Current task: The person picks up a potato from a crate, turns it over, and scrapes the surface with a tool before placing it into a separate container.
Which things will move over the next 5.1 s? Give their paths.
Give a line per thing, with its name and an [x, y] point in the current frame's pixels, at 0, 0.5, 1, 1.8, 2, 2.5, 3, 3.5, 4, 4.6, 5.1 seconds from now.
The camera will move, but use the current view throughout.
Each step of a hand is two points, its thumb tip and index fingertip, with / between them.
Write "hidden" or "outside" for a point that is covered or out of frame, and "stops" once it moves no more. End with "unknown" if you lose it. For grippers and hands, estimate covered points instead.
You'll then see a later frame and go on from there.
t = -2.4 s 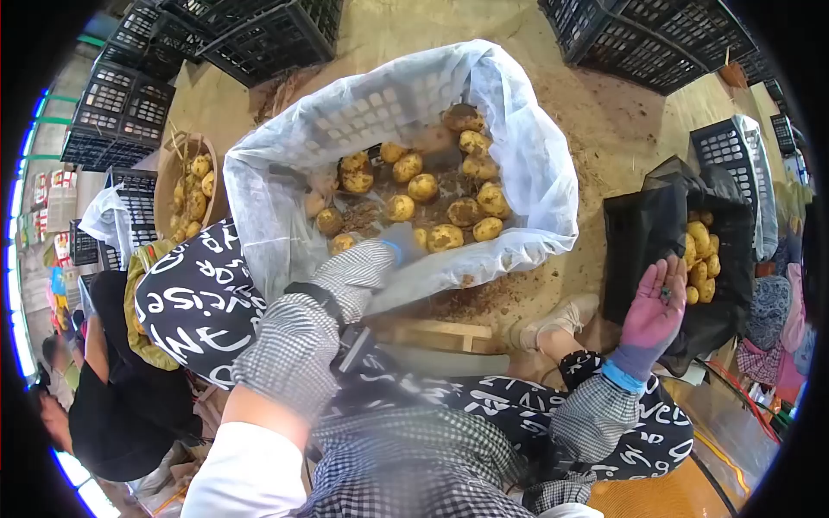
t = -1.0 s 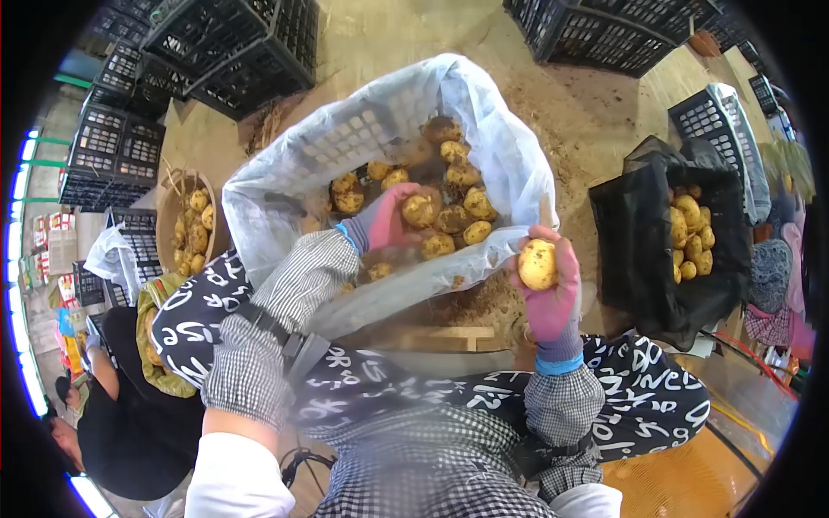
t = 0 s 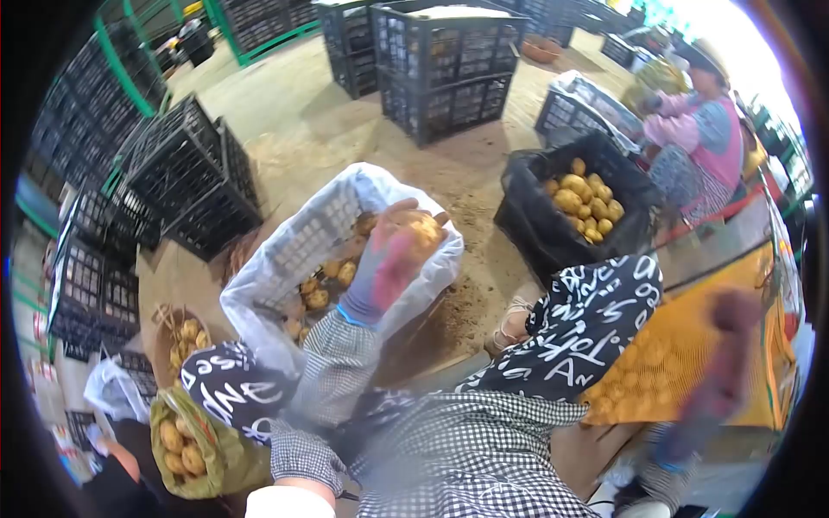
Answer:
flat scraper with green cord: [419, 238] [408, 248] [410, 244] [404, 251] [422, 236] [395, 275] [427, 241] [519, 167] [475, 193] [427, 222] [409, 237]
large round muddy potato: [420, 237] [391, 283] [409, 285] [398, 278] [397, 270] [396, 267] [391, 265] [515, 198] hidden hidden hidden
left hand: [405, 229]/[418, 203] [394, 294]/[383, 263] [395, 284]/[396, 273] [399, 284]/[389, 255] [402, 275]/[391, 255] [400, 280]/[390, 263] [404, 279]/[390, 252] [333, 285]/[329, 292] [361, 257]/[364, 265] [370, 244]/[401, 255] [397, 265]/[398, 260]
right hand: [707, 335]/[730, 288] [405, 310]/[399, 258] [419, 290]/[411, 266] [415, 291]/[407, 265] [424, 279]/[416, 245] [420, 289]/[404, 265] [426, 264]/[421, 252] [532, 194]/[524, 183] unknown

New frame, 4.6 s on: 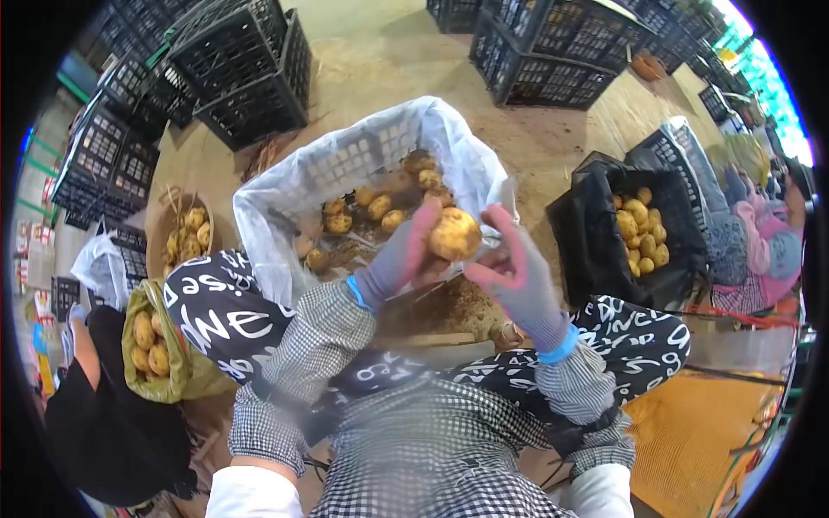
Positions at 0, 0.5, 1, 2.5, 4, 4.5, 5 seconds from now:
flat scraper with green cord: [506, 201] [475, 206] [476, 204] [478, 215] [469, 200] [472, 206] [475, 214]
mud-patched oval potato: [455, 234] [456, 242] [460, 233] [452, 252] [486, 243] [497, 235] [479, 268]
mud-spotted round potato: [368, 279] [368, 279] [368, 279] [368, 279] [368, 279] [370, 252] [424, 215]
left hand: [434, 202]/[464, 226] [453, 235]/[452, 226] [461, 256]/[445, 209] [436, 243]/[434, 234] [366, 170]/[365, 168] [379, 254]/[374, 255] [403, 198]/[439, 212]
right hand: [470, 269]/[489, 216] [459, 259]/[462, 220] [474, 239]/[468, 216] [449, 269]/[464, 230] [507, 223]/[475, 214] [513, 217]/[482, 211] [489, 241]/[474, 224]

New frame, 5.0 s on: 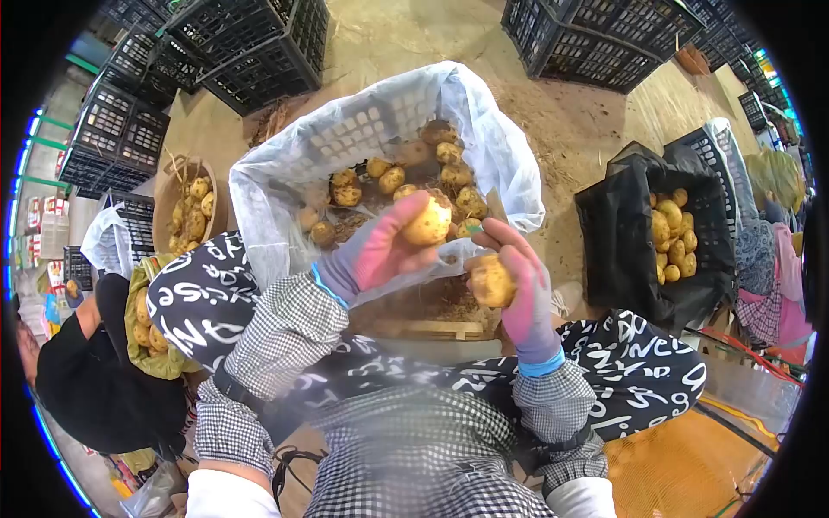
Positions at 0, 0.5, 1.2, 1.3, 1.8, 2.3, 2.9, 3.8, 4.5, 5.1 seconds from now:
flat scraper with green cord: [494, 214] [482, 229] [461, 219] [468, 212] [472, 206] hidden hidden hidden hidden [489, 215]
mud-patched oval potato: [491, 280] [484, 301] [489, 288] [496, 279] [498, 273] [565, 318] hidden hidden hidden hidden
mud-spotted round potato: [426, 220] [464, 282] [484, 231] [496, 219] [499, 212] [607, 272] hidden hidden hidden hidden
smooth oval yellow potato: hidden hidden hidden hidden [379, 188] [482, 216] [449, 237] [428, 254] [434, 222] [431, 213]
left hand: [405, 191]/[449, 209] [476, 279]/[457, 239] [349, 252]/[345, 236] [355, 279]/[345, 272] [373, 177]/[390, 182] [452, 232]/[460, 177] [416, 181]/[448, 188] [427, 217]/[465, 239] [435, 211]/[471, 221] [459, 258]/[447, 197]
right hand: [507, 251]/[492, 225] [455, 302]/[476, 248] [517, 240]/[472, 230] [531, 236]/[485, 222] [536, 232]/[490, 212] [615, 278]/[573, 244] unknown

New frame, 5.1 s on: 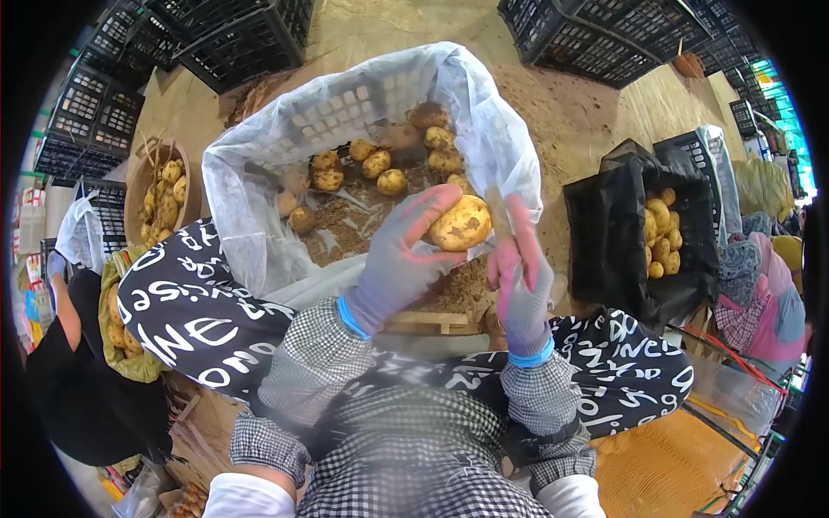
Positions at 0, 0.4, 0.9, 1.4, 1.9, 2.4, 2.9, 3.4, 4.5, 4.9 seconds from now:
white-lined plastic crate: [372, 175] [372, 175] [372, 175] [372, 175] [372, 175] [372, 175] [372, 175] [369, 180] [436, 211] [436, 211]
blue plastic basin: hidden hidden [791, 166] [791, 166] [680, 149] [589, 69] [220, 69] [260, 112] stops
flat scraper with green cord: [497, 214] [499, 226] [585, 225] [638, 227] hidden hidden hidden [314, 84] [425, 158] [499, 218]
smooth oval yellow potato: [460, 223] [462, 223] [629, 226] hidden hidden hidden hidden hidden hidden hidden
round yellow potato: hidden hidden hidden hidden hidden hidden hidden hidden [458, 237] [479, 252]
left hand: [463, 259]/[453, 192] [462, 250]/[454, 193] [391, 159]/[387, 140] [409, 191]/[396, 167] [389, 212]/[382, 215] [396, 227]/[377, 212] [399, 225]/[379, 205] [399, 229]/[379, 214] [467, 241]/[458, 211] [466, 254]/[467, 216]
right hand: [508, 242]/[513, 203] [498, 251]/[505, 215] [648, 232]/[636, 216] [636, 241]/[636, 223] [719, 231]/[672, 200] [638, 206]/[641, 197] [244, 91]/[246, 78] [302, 92]/[339, 91] [542, 237]/[543, 197] [494, 293]/[483, 222]

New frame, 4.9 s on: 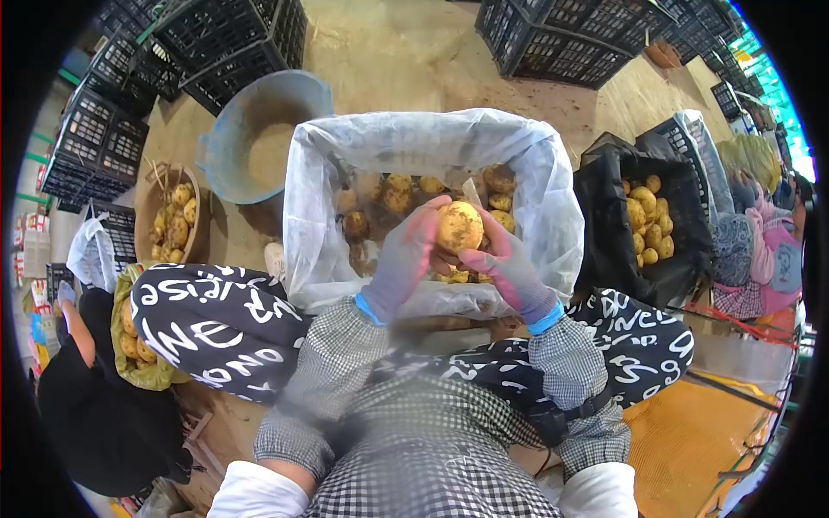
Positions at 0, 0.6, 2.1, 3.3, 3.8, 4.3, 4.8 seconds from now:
flat scraper with green cord: [471, 196] [471, 177] [614, 224] [460, 183] [443, 209] [438, 215] [434, 214]
round yellow potato: [459, 227] [445, 214] hidden hidden hidden hidden hidden
large oblong yellow potato: hidden hidden [459, 271] [417, 221] [424, 222] stops
left hand: [447, 228]/[447, 201] [446, 241]/[428, 188] [457, 276]/[454, 255] [398, 202]/[418, 202] [405, 210]/[418, 201] [393, 208]/[424, 215] [399, 204]/[430, 221]
right hand: [472, 254]/[462, 205] [449, 241]/[457, 194] [629, 218]/[620, 195] [458, 234]/[460, 194] [450, 236]/[444, 204] stops

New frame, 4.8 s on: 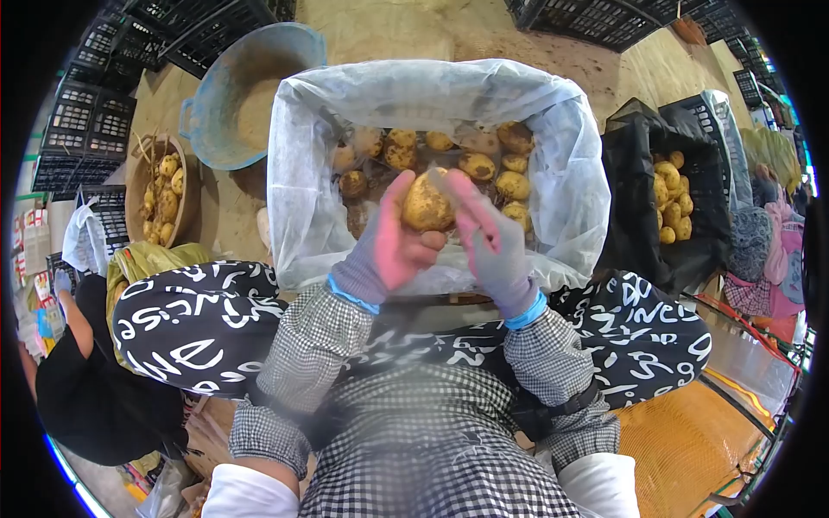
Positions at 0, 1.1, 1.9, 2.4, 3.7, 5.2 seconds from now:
flat scraper with green cord: [444, 188] [426, 202] [430, 206] [496, 155] [503, 161] [495, 164]
large oblong yellow potato: [429, 201] [427, 197] [428, 199] [458, 205] [452, 209] hidden
left hand: [401, 172]/[439, 193] [404, 180]/[443, 197] [400, 181]/[447, 189] [463, 242]/[452, 174] [433, 202]/[432, 160] [490, 227]/[462, 175]
right hand: [462, 219]/[453, 176] [454, 238]/[432, 198] [450, 243]/[446, 195] [489, 195]/[474, 179] [447, 250]/[467, 179] [461, 240]/[484, 176]

